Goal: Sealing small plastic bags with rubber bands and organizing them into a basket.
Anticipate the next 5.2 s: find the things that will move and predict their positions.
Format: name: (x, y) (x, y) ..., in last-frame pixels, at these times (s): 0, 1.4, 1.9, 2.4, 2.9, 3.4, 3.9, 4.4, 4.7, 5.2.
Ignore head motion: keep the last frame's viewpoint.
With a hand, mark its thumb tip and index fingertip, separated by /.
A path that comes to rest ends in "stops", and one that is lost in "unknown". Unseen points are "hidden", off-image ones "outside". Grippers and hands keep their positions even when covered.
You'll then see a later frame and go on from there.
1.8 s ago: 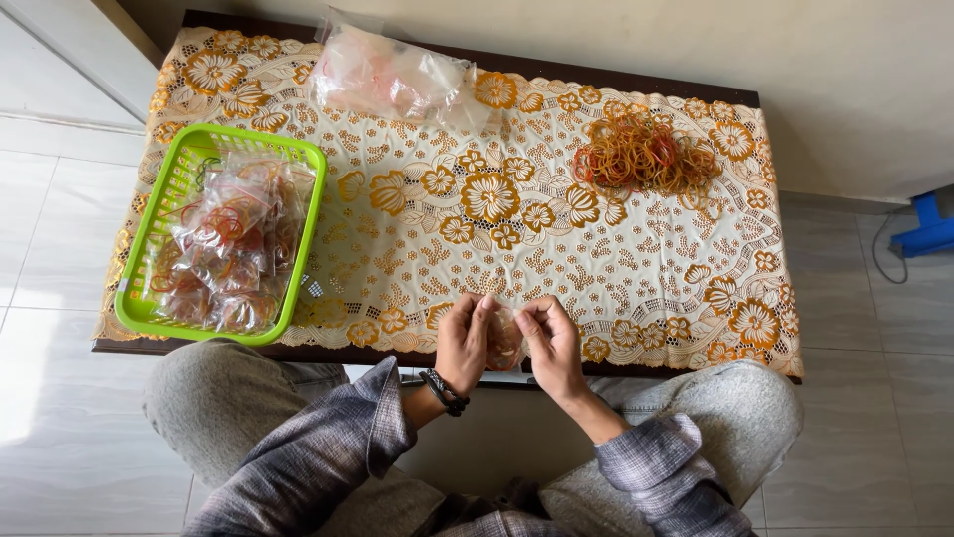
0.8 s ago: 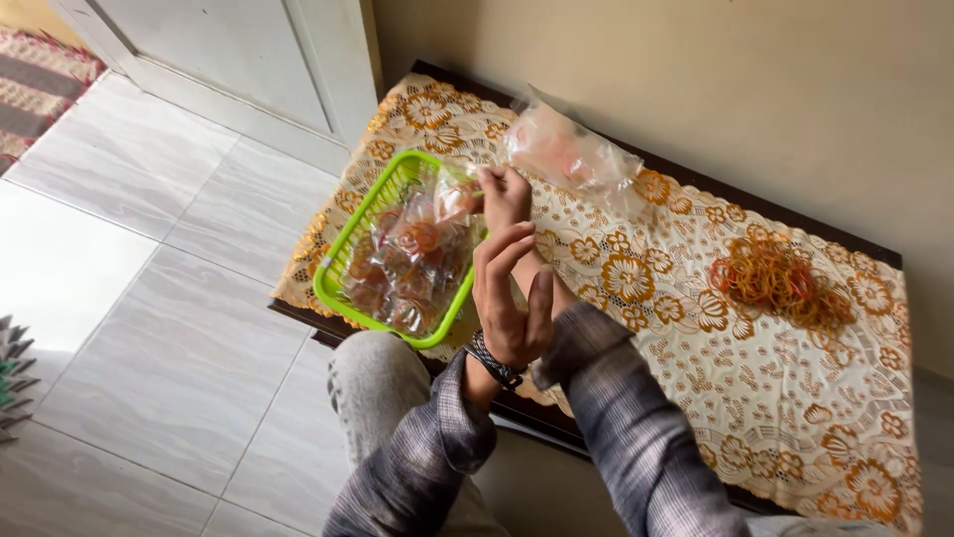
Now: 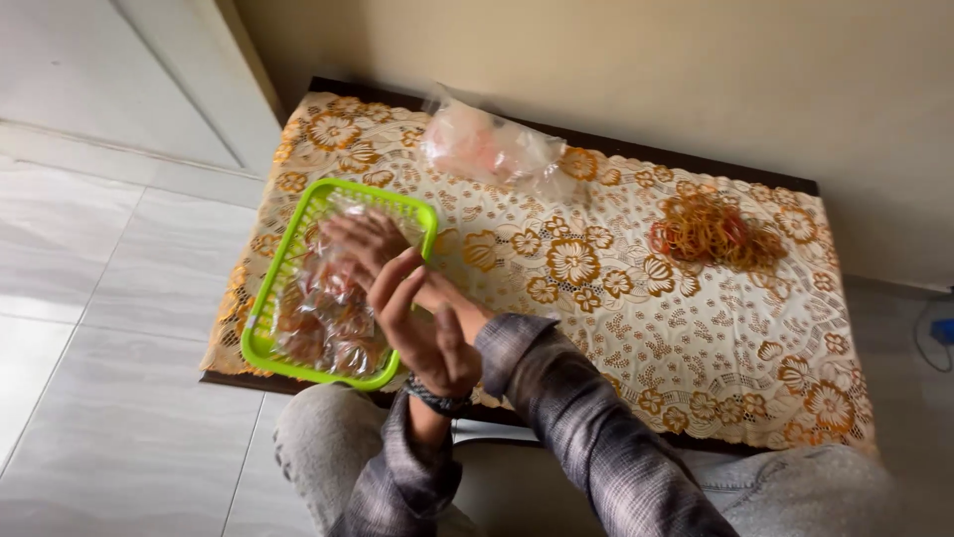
clear plastic bag filled with rubber bands: (341, 265) (393, 280) stops
left hand: (443, 310)/(419, 265) (604, 344)/(606, 354) (615, 356)/(607, 359) (634, 393)/(630, 391) (631, 395)/(630, 393) (650, 411)/(646, 414) (634, 430)/(647, 362) (616, 422)/(638, 371) (618, 404)/(634, 364) (615, 391)/(631, 354)
right hand: (424, 298)/(416, 272) (669, 378)/(666, 394) (675, 374)/(674, 369) (638, 391)/(628, 392) (634, 386)/(628, 386) (637, 384)/(628, 383) (625, 387)/(624, 390) (622, 395)/(624, 379) (629, 393)/(637, 383) (655, 413)/(638, 391)

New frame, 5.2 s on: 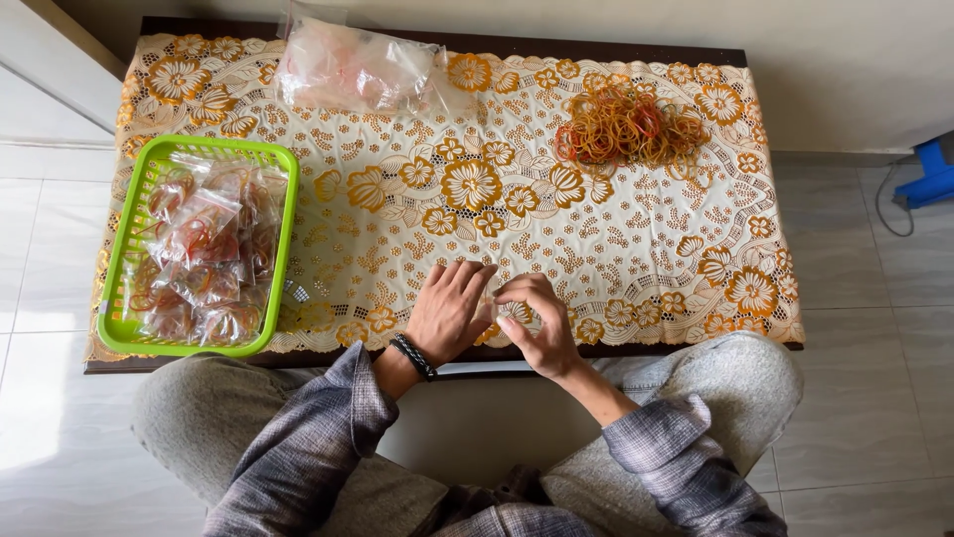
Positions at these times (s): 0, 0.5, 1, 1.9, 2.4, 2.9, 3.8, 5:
small clear plastic zip bag: (490, 304) (493, 309) (483, 291) (451, 284) stops
small bunch of orange rubber bands: hidden hidden hidden hidden hidden (644, 164) (544, 246) (523, 257)
left hand: (487, 306)/(495, 266) (492, 315)/(493, 286) (487, 298)/(481, 274) (460, 282)/(457, 251) (463, 282)/(458, 250) (464, 282)/(461, 252) (474, 282)/(455, 244) (472, 287)/(458, 249)
right hand: (503, 322)/(493, 303) (490, 332)/(472, 320) (513, 310)/(504, 288) (604, 186)/(602, 157) (639, 172)/(636, 160) (647, 166)/(647, 159) (550, 250)/(541, 245) (644, 190)/(642, 176)

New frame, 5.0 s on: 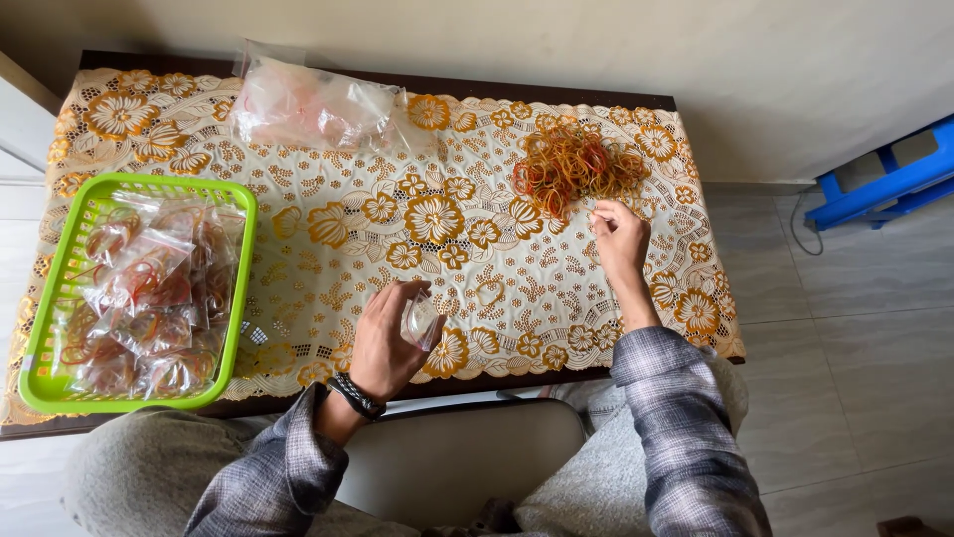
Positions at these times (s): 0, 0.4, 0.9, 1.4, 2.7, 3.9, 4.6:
small clear plastic zip bag: (420, 321) (425, 319) (424, 323) (420, 323) (421, 323) (415, 320) (423, 343)
left hand: (443, 320)/(429, 283) (446, 318)/(432, 283) (445, 319)/(435, 285) (441, 321)/(429, 281) (435, 324)/(429, 281) (435, 320)/(421, 283) (452, 339)/(432, 301)
right hand: (598, 221)/(596, 208) (524, 267)/(520, 256) (592, 265)/(585, 258) (603, 267)/(597, 271) (558, 258)/(548, 232) (523, 296)/(515, 294) (556, 280)/(547, 250)

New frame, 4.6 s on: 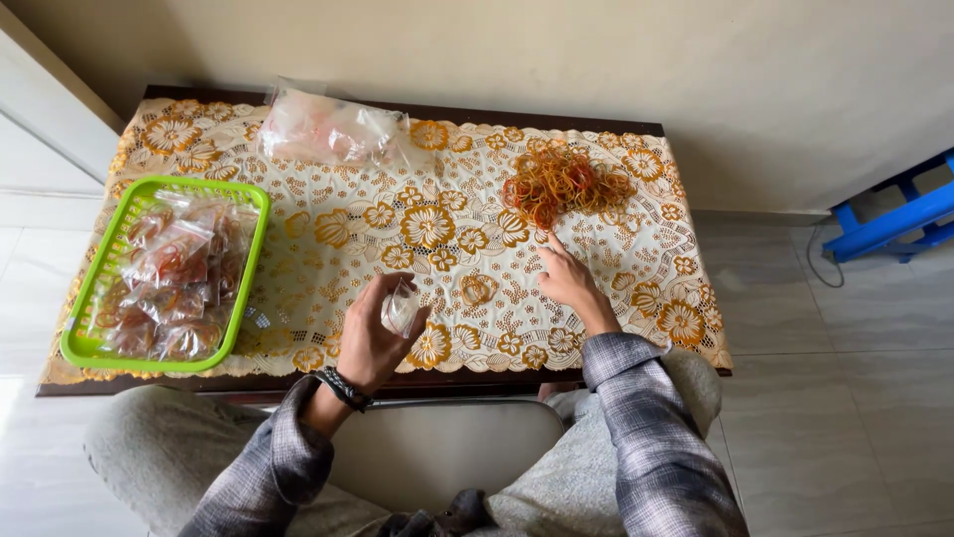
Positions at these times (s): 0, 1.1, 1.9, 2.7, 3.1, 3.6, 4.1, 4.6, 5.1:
small clear plastic zip bag: (401, 310) (393, 336) (368, 301) (390, 321) (391, 320) (394, 323) (398, 332) stops
red rubber band: hidden hidden hidden (542, 231) (538, 235) (492, 304) stops
left hand: (427, 309)/(412, 274) (420, 335)/(407, 304) (389, 302)/(379, 270) (398, 312)/(404, 285) (403, 313)/(408, 287) (407, 313)/(410, 289) (395, 327)/(414, 295) (384, 338)/(413, 297) (386, 337)/(414, 293)
right hand: (542, 279)/(536, 253) (552, 271)/(549, 241) (551, 267)/(544, 247) (550, 261)/(544, 241) (544, 247)/(537, 235) (540, 266)/(528, 249) (543, 264)/(540, 232) (552, 252)/(548, 226) (509, 309)/(499, 311)

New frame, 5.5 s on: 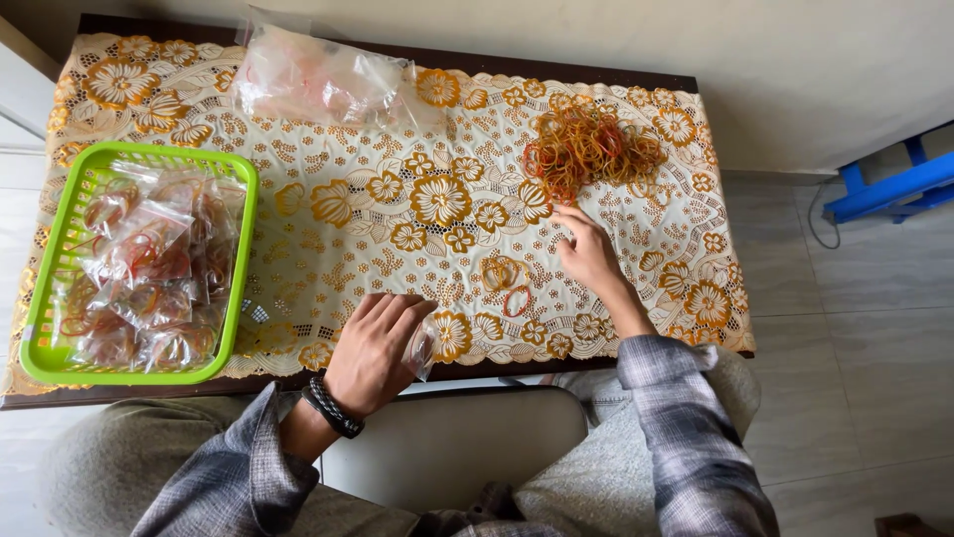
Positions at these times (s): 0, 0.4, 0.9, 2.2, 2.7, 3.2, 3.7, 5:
right hand: (563, 246)/(547, 226) (559, 245)/(559, 213) (578, 229)/(579, 197) (562, 240)/(566, 200) (581, 224)/(583, 191) (525, 295)/(504, 300) (569, 236)/(573, 202) (558, 255)/(532, 247)

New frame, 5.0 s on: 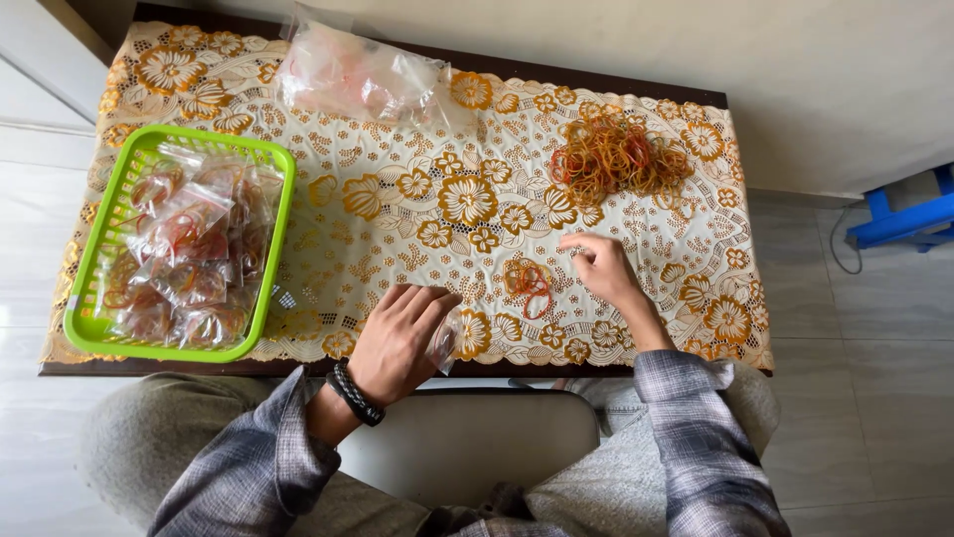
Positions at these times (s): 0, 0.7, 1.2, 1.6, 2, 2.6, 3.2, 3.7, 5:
small clear plastic zip bag: (446, 340) (444, 338) (437, 338) (431, 313) (444, 304) (464, 332) (459, 330) (453, 324) (463, 340)
yellow rubber band: hidden (590, 217) (589, 218) (592, 216) (481, 300) (470, 321) (460, 321) hidden hidden
left hand: (450, 330)/(461, 301) (447, 328)/(464, 299) (444, 327)/(456, 298) (445, 315)/(444, 282) (452, 310)/(450, 279) (474, 352)/(468, 299) (468, 339)/(468, 308) (462, 326)/(463, 301) (474, 345)/(474, 319)
right hand: (581, 260)/(556, 251) (585, 239)/(590, 210) (589, 228)/(588, 224) (596, 231)/(596, 224) (504, 310)/(492, 302) (487, 344)/(474, 344) (482, 341)/(462, 330) (471, 356)/(450, 318) (458, 361)/(458, 345)

